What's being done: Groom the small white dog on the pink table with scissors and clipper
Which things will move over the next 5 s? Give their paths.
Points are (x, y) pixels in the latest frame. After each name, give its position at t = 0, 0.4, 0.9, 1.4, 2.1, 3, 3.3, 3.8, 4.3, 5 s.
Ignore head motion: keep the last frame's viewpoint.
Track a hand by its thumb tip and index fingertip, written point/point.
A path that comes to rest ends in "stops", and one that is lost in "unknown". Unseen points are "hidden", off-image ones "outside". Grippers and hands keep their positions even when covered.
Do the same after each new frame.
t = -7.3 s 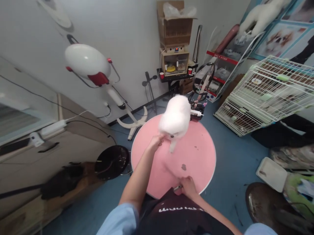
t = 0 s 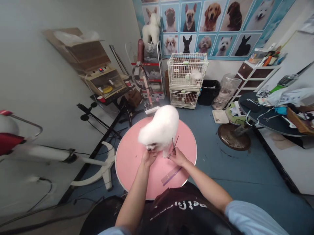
small white dog: (161, 128) (158, 128) (159, 129) (158, 131) (158, 132) (157, 133) (158, 134) (158, 134) (159, 132) (160, 131)
metal grooming scissors: (174, 146) (171, 145) (170, 144) (171, 139) (173, 133) (176, 125) (179, 124) (177, 117) (179, 144) (174, 147)
left hand: (154, 145)/(152, 146) (150, 147)/(148, 148) (149, 148)/(147, 149) (147, 150)/(144, 152) (145, 150)/(143, 154) (145, 152)/(143, 155) (145, 153)/(143, 155) (145, 154)/(143, 156) (148, 146)/(144, 148) (151, 149)/(149, 150)
right hand: (170, 155)/(172, 151) (167, 156)/(169, 152) (166, 156)/(168, 152) (169, 151)/(169, 146) (172, 144)/(173, 140) (179, 134)/(178, 131) (181, 132)/(180, 130) (183, 124)/(181, 123) (175, 149)/(177, 150) unknown

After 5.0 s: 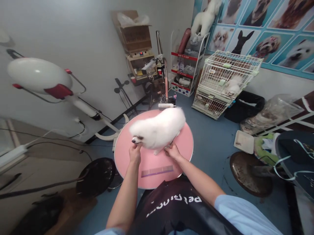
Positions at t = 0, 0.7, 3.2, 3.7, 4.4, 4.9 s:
metal grooming scissors: (165, 151) (159, 151) (172, 141) (179, 132) (176, 127) (174, 132)
left hand: (142, 142)/(141, 142) (140, 144)/(139, 143) (137, 146)/(136, 145) stops

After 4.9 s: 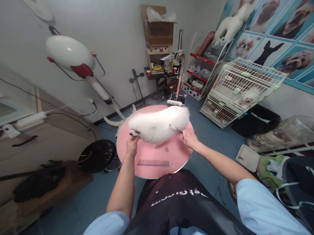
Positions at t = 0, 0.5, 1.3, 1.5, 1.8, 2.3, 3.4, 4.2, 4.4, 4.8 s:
metal grooming scissors: (177, 130) (171, 135) (176, 132) (178, 133) (180, 131) (184, 127) (187, 125) (181, 133) (180, 134) (173, 138)
right hand: (184, 138)/(182, 135) (172, 146)/(175, 143) (177, 143)/(178, 140) (177, 141)/(179, 138) (179, 140)/(181, 137) (182, 137)/(183, 133) (185, 134)/(185, 131) (179, 139)/(179, 134) (176, 141)/(177, 137) (171, 140)/(173, 138)

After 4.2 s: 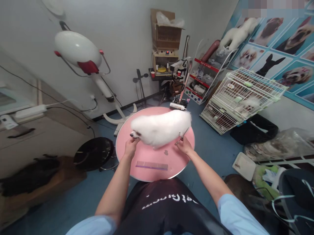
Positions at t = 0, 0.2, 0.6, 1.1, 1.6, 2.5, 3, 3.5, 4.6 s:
metal grooming scissors: (182, 137) (180, 138) (173, 142) (170, 142) (169, 144) (160, 145) (159, 144) (164, 143) (169, 139)
right hand: (179, 143)/(179, 138) (176, 144)/(177, 140) (171, 144)/(173, 141) (170, 145)/(171, 142) (169, 146)/(169, 144) (163, 148)/(162, 146) (160, 148)/(161, 146) (163, 146)/(164, 144) (168, 141)/(169, 138)

